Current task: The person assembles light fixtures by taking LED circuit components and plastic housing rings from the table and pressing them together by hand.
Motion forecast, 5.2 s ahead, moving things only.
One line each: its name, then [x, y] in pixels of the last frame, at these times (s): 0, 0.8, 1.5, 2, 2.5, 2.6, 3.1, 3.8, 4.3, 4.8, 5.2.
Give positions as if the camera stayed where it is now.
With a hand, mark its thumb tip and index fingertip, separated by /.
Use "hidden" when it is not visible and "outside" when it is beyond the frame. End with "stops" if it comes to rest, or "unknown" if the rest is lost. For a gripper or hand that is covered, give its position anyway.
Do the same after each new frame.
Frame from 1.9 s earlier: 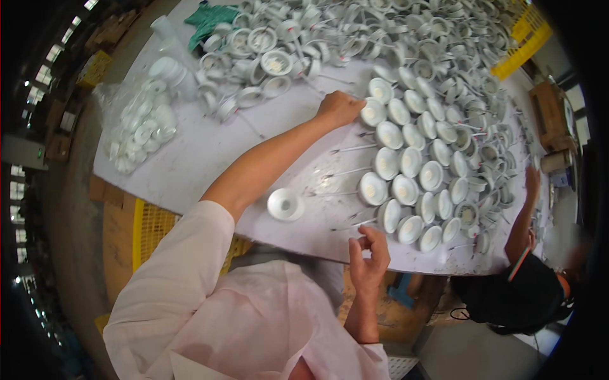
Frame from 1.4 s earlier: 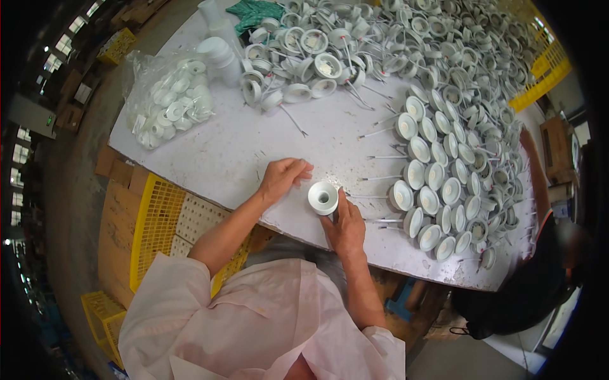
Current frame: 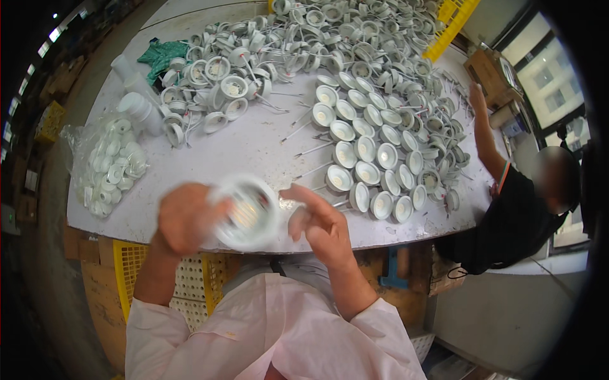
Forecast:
white LED housing with wire: [244, 212] [316, 219] [290, 210] [270, 217] [224, 226] [219, 227] [216, 221] [232, 223] [243, 226] [250, 226] [255, 227]
white reflector cone: hidden hidden hidden hidden [244, 192] [244, 192] [246, 193] [239, 220] [249, 224] [255, 224] [259, 225]
left hand: [216, 204]/[219, 196] [319, 243]/[314, 218] [293, 228]/[289, 214] [277, 235]/[278, 226] [230, 241]/[232, 231] [227, 240]/[230, 231] [224, 235]/[226, 224] [234, 232]/[242, 224] [243, 236]/[246, 228] [247, 234]/[251, 229] [251, 231]/[256, 229]
right hand: [301, 228]/[297, 190] [323, 215]/[323, 203] [300, 221]/[301, 204] [283, 211]/[283, 204] [253, 204]/[258, 174] [247, 206]/[251, 174] [247, 205]/[248, 176] [244, 241]/[236, 203] [260, 221]/[256, 206] [265, 219]/[265, 211] [269, 220]/[270, 213]

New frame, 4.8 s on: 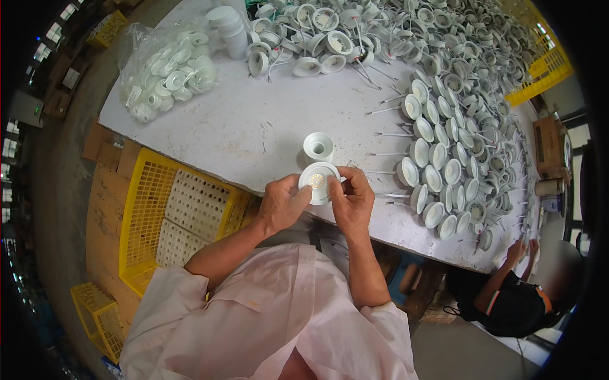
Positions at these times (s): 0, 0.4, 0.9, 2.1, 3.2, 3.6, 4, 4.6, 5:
white LED housing with wire: [319, 182] [322, 185] [324, 188] [447, 152] [470, 130] hidden hidden hidden hidden
white reflector cone: [319, 182] [322, 185] [325, 188] [449, 152] [471, 130] hidden hidden hidden hidden
left hand: [306, 189]/[310, 186] [312, 188]/[314, 188] [312, 194]/[314, 192] [336, 195]/[338, 194] unknown
right hand: [331, 182]/[334, 174] [334, 184]/[338, 177] [334, 186]/[338, 181] [434, 159]/[452, 142] [463, 129]/[472, 135] [420, 115]/[429, 100] [404, 90]/[407, 74] [416, 94]/[421, 80] [415, 93]/[424, 79]

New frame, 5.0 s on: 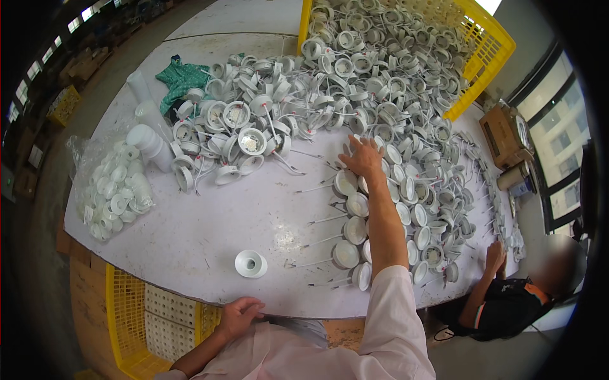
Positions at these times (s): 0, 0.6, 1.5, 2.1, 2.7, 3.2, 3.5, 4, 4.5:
white LED housing with wire: hidden [366, 122] [343, 249] [307, 283] [274, 291] [237, 293] [238, 293] [251, 291] [259, 296]
white reflector cone: hidden hidden hidden hidden [252, 258] [251, 259] [250, 259] [276, 273] [257, 298]
left hand: [256, 307]/[259, 304] [254, 308]/[258, 304] [324, 289]/[310, 254] [303, 307]/[300, 284] [272, 305]/[270, 294] [239, 308]/[241, 296] [239, 307]/[240, 297] [251, 304]/[254, 295] [251, 304]/[263, 299]
right hand: [345, 159]/[352, 139] [362, 126]/[368, 126] [348, 251]/[344, 234] [314, 296]/[312, 281] [279, 289]/[279, 279] [250, 271]/[259, 242] [247, 271]/[258, 242] [276, 282]/[281, 259] [260, 311]/[261, 279]

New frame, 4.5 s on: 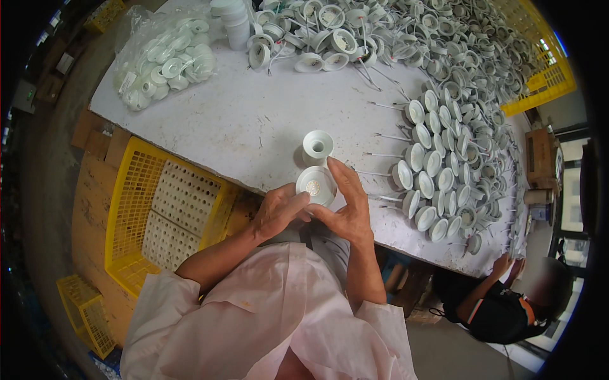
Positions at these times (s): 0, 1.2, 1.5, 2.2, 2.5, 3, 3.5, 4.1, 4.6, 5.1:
white LED housing with wire: [316, 186] [325, 191] [327, 190] [422, 106] [424, 80] [414, 84] stops
white reflector cone: [316, 186] [325, 191] [326, 190] [421, 106] [423, 81] [413, 84] stops
white LED housing with wire: hidden hidden hidden hidden hidden hidden [396, 68] [386, 59] [354, 82] [366, 173]
left hand: [306, 192]/[315, 194] [316, 197]/[316, 197] [311, 198]/[312, 196] [318, 199]/[318, 189] [310, 205]/[312, 197] [306, 207]/[312, 199] [307, 207]/[312, 200] [309, 204]/[314, 196] [317, 210]/[322, 201] [353, 191]/[365, 181]
right hand: [312, 204]/[329, 164] [337, 192]/[338, 181] [325, 212]/[338, 174] [410, 123]/[419, 94] [413, 91]/[421, 73] [410, 93]/[415, 77] [397, 56]/[404, 61] [381, 60]/[385, 65] [372, 87]/[369, 90] [385, 193]/[378, 188]

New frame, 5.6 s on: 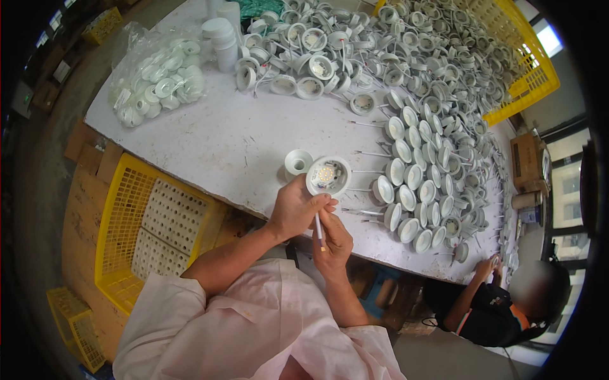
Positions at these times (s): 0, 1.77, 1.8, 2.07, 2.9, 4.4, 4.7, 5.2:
white LED housing with wire: [328, 178] [288, 186] [288, 186] [292, 194] [294, 199] [374, 142] [382, 148] [382, 144]
white reflector cone: [298, 161] [289, 187] [289, 187] [293, 194] [295, 199] [373, 142] [381, 148] [382, 145]
left hand: [324, 195]/[325, 182] [283, 196]/[290, 196] [283, 196]/[291, 196] [283, 203]/[288, 195] [285, 207]/[287, 201] [361, 141]/[353, 144] [372, 145]/[362, 145] [371, 134]/[361, 137]
right hand: [315, 225]/[317, 209] [293, 207]/[306, 169] [296, 206]/[310, 169] [307, 197]/[312, 179] [303, 198]/[308, 192] [386, 203]/[407, 186] [392, 221]/[410, 208] [388, 224]/[405, 210]

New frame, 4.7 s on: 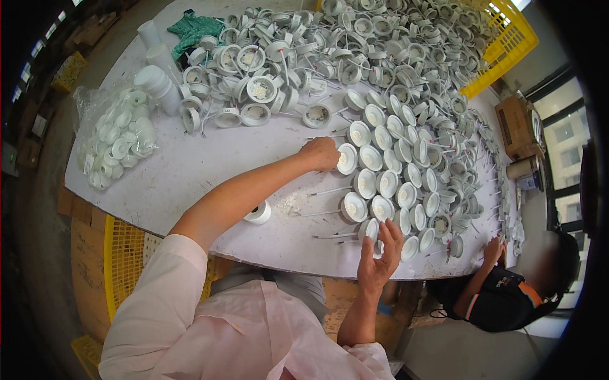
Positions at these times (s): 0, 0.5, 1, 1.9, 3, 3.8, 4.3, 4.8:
white LED housing with wire: [317, 116] [317, 116] [316, 111] [334, 237] [282, 237] [230, 235] [229, 234] [229, 227]
left hand: [336, 155]/[327, 157] [332, 145]/[323, 150] [312, 104]/[307, 103] [310, 263]/[322, 227] [270, 255]/[272, 242] [229, 252]/[232, 246] [227, 250]/[230, 243] [225, 243]/[231, 236]
right hand: [366, 241]/[382, 224] [362, 243]/[377, 227] [357, 248]/[369, 233] [339, 243]/[334, 224] [288, 238]/[290, 224] [256, 215]/[266, 185] [258, 212]/[266, 185] [259, 220]/[265, 194]

